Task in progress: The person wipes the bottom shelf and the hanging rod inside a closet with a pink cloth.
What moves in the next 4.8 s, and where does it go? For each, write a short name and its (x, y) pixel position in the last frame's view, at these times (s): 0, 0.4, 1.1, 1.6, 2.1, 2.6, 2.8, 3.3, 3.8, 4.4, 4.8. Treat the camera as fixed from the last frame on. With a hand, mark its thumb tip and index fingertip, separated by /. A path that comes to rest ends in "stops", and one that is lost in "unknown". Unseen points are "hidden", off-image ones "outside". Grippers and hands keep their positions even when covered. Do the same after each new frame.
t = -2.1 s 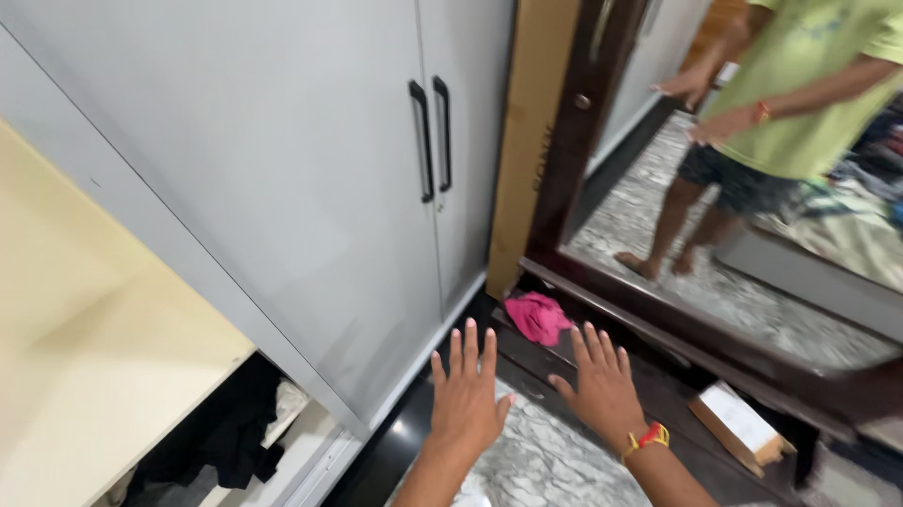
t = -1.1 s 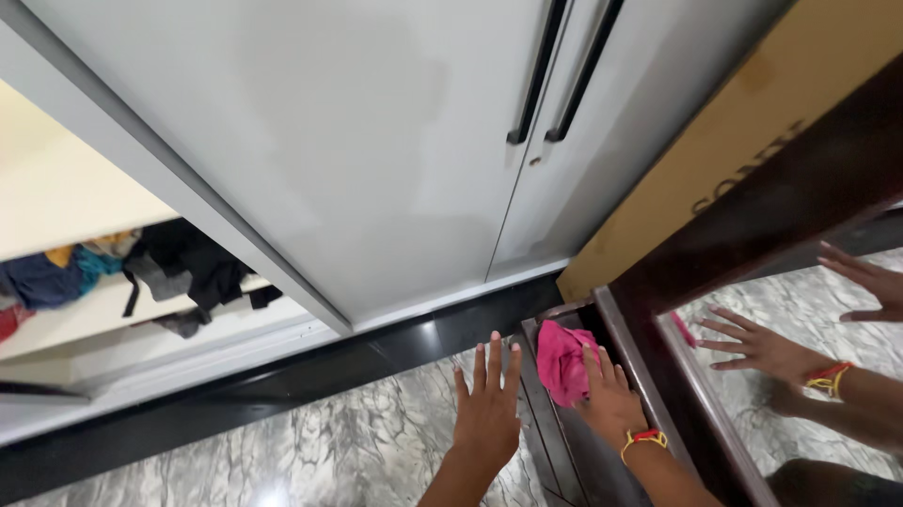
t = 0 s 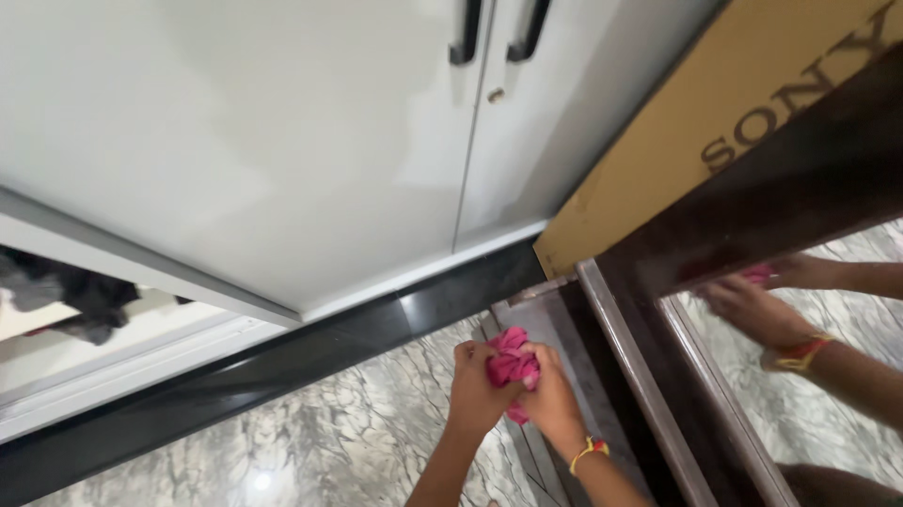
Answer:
pink cloth: (512, 366) (376, 397) (13, 420) outside outside outside outside outside outside outside outside
left hand: (522, 381)/(494, 354) (369, 431)/(330, 433) outside outside outside outside outside outside outside outside outside
right hand: (525, 392)/(522, 351) (360, 462)/(357, 386) outside unknown

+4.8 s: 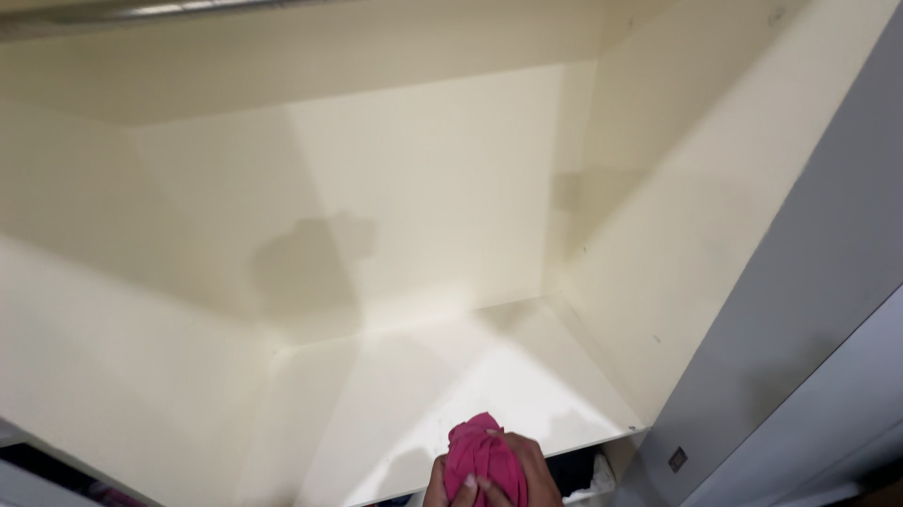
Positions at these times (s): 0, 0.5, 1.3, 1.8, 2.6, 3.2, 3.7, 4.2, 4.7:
pink cloth: (481, 458) (483, 408) (523, 416) (570, 388) (427, 400) (541, 346) (403, 396) (522, 318) (462, 323)
left hand: (470, 465)/(469, 447) (477, 426)/(472, 407) (471, 435)/(454, 414) (471, 429)/(450, 406) (463, 430)/(437, 405) (460, 431)/(430, 405) (461, 430)/(431, 404) (454, 435)/(427, 411) (452, 429)/(423, 405)
right hand: (482, 477)/(496, 434) (484, 413)/(497, 388) (508, 431)/(526, 395) (561, 398)/(587, 385) (437, 406)/(428, 390) (536, 353)/(555, 339) (416, 399)/(401, 383) (522, 325)/(532, 306) (460, 337)/(465, 318)

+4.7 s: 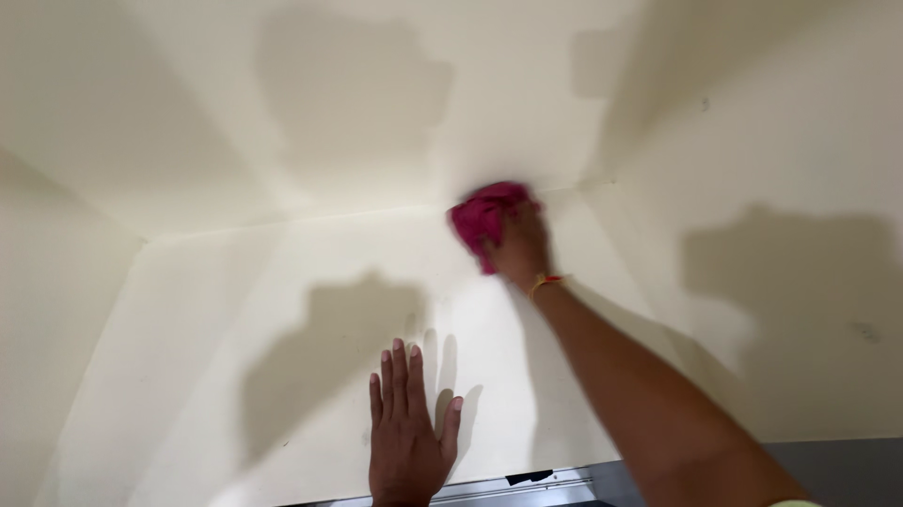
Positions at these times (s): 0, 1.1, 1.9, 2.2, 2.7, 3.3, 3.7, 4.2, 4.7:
pink cloth: (490, 220) (613, 290) (402, 245) (269, 290) (452, 238) (577, 278) (449, 242) (227, 436) (498, 385)
left hand: (455, 399)/(408, 351) (613, 336)/(605, 288) (405, 291)/(378, 247) (291, 331)/(237, 306) (466, 278)/(453, 233) (574, 321)/(577, 280) (448, 279)/(446, 239) (261, 474)/(210, 445) (503, 438)/(497, 389)
right hand: (483, 241)/(496, 213) (619, 324)/(646, 272) (406, 288)/(401, 240) (288, 326)/(262, 290) (466, 282)/(463, 239) (581, 316)/(587, 282) (458, 286)/(457, 249) (237, 482)/(226, 460) (517, 433)/(508, 394)

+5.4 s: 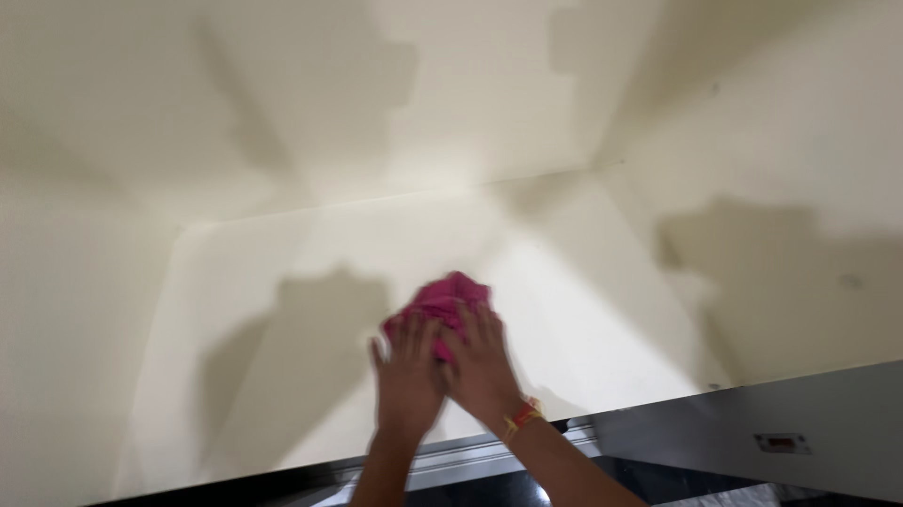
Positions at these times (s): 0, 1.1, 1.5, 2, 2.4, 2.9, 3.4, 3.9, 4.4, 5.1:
pink cloth: (442, 311) (655, 368) (561, 336) (360, 389) (469, 302) (663, 336) (501, 257) (457, 273) (602, 258) (451, 245)
left hand: (443, 366)/(431, 319) (660, 418)/(647, 366) (555, 388)/(543, 338) (372, 440)/(334, 403) (487, 349)/(461, 309) (653, 376)/(653, 333) (503, 298)/(485, 262) (472, 313)/(447, 280) (591, 294)/(589, 255) (459, 283)/(440, 254)
right hand: (444, 364)/(441, 322) (649, 411)/(661, 372) (548, 385)/(565, 339) (371, 442)/(352, 402) (480, 350)/(476, 309) (653, 371)/(669, 333) (503, 295)/(504, 254) (476, 311)/(466, 276) (592, 294)/(609, 257) (460, 282)/(457, 245)

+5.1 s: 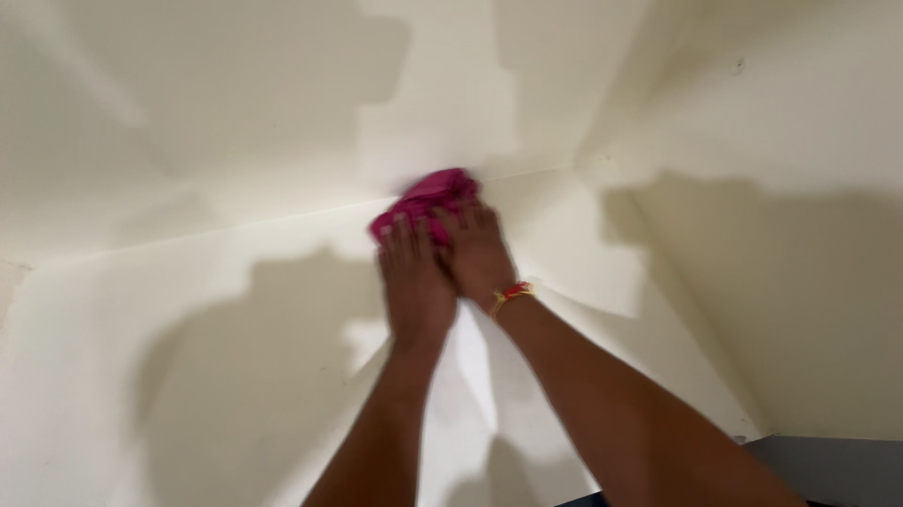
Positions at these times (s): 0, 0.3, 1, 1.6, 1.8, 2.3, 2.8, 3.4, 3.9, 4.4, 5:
pink cloth: (429, 206) (339, 233) (501, 153) (559, 172) (576, 196) (486, 267) (559, 183) (601, 183) (627, 255) (619, 245) (558, 198)
left hand: (438, 247)/(417, 215) (373, 277)/(338, 233) (524, 191)/(504, 153) (560, 207)/(551, 175) (575, 236)/(566, 201) (524, 310)/(493, 274) (568, 234)/(562, 188) (618, 237)/(611, 189) (613, 309)/(616, 256) (611, 306)/(610, 259) (561, 246)/(563, 208)
right hand: (437, 248)/(436, 207) (363, 266)/(351, 230) (522, 189)/(521, 155) (559, 208)/(559, 170) (575, 234)/(577, 198) (508, 300)/(496, 263) (571, 216)/(576, 183) (616, 217)/(625, 188) (611, 289)/(633, 259) (615, 286)/(627, 249) (572, 216)/(583, 193)

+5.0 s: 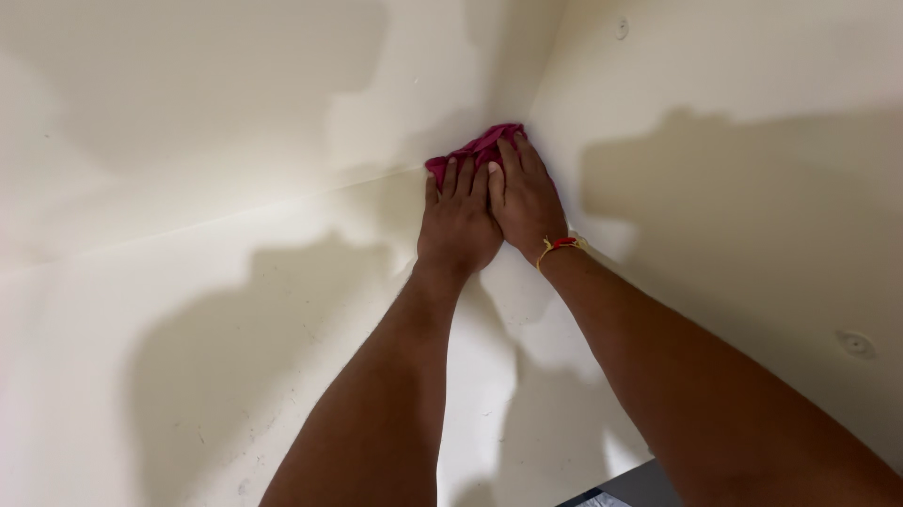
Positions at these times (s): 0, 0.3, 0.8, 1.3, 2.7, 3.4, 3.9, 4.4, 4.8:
pink cloth: (477, 152) (491, 175) (498, 223) (430, 161) (413, 279) (339, 167) (339, 135) (411, 296) (386, 258)
left hand: (490, 204)/(485, 162) (495, 215)/(487, 175) (513, 274)/(497, 230) (451, 218)/(434, 173) (419, 335)/(401, 282) (354, 220)/(327, 166) (347, 190)/(326, 138) (422, 365)/(399, 306) (404, 321)/(378, 260)
right hand: (495, 168)/(503, 142) (495, 186)/(501, 163) (510, 252)/(510, 218) (445, 186)/(447, 154) (418, 311)/(419, 269) (347, 187)/(351, 150) (346, 165)/(351, 128) (420, 330)/(422, 285) (394, 285)/(397, 247)

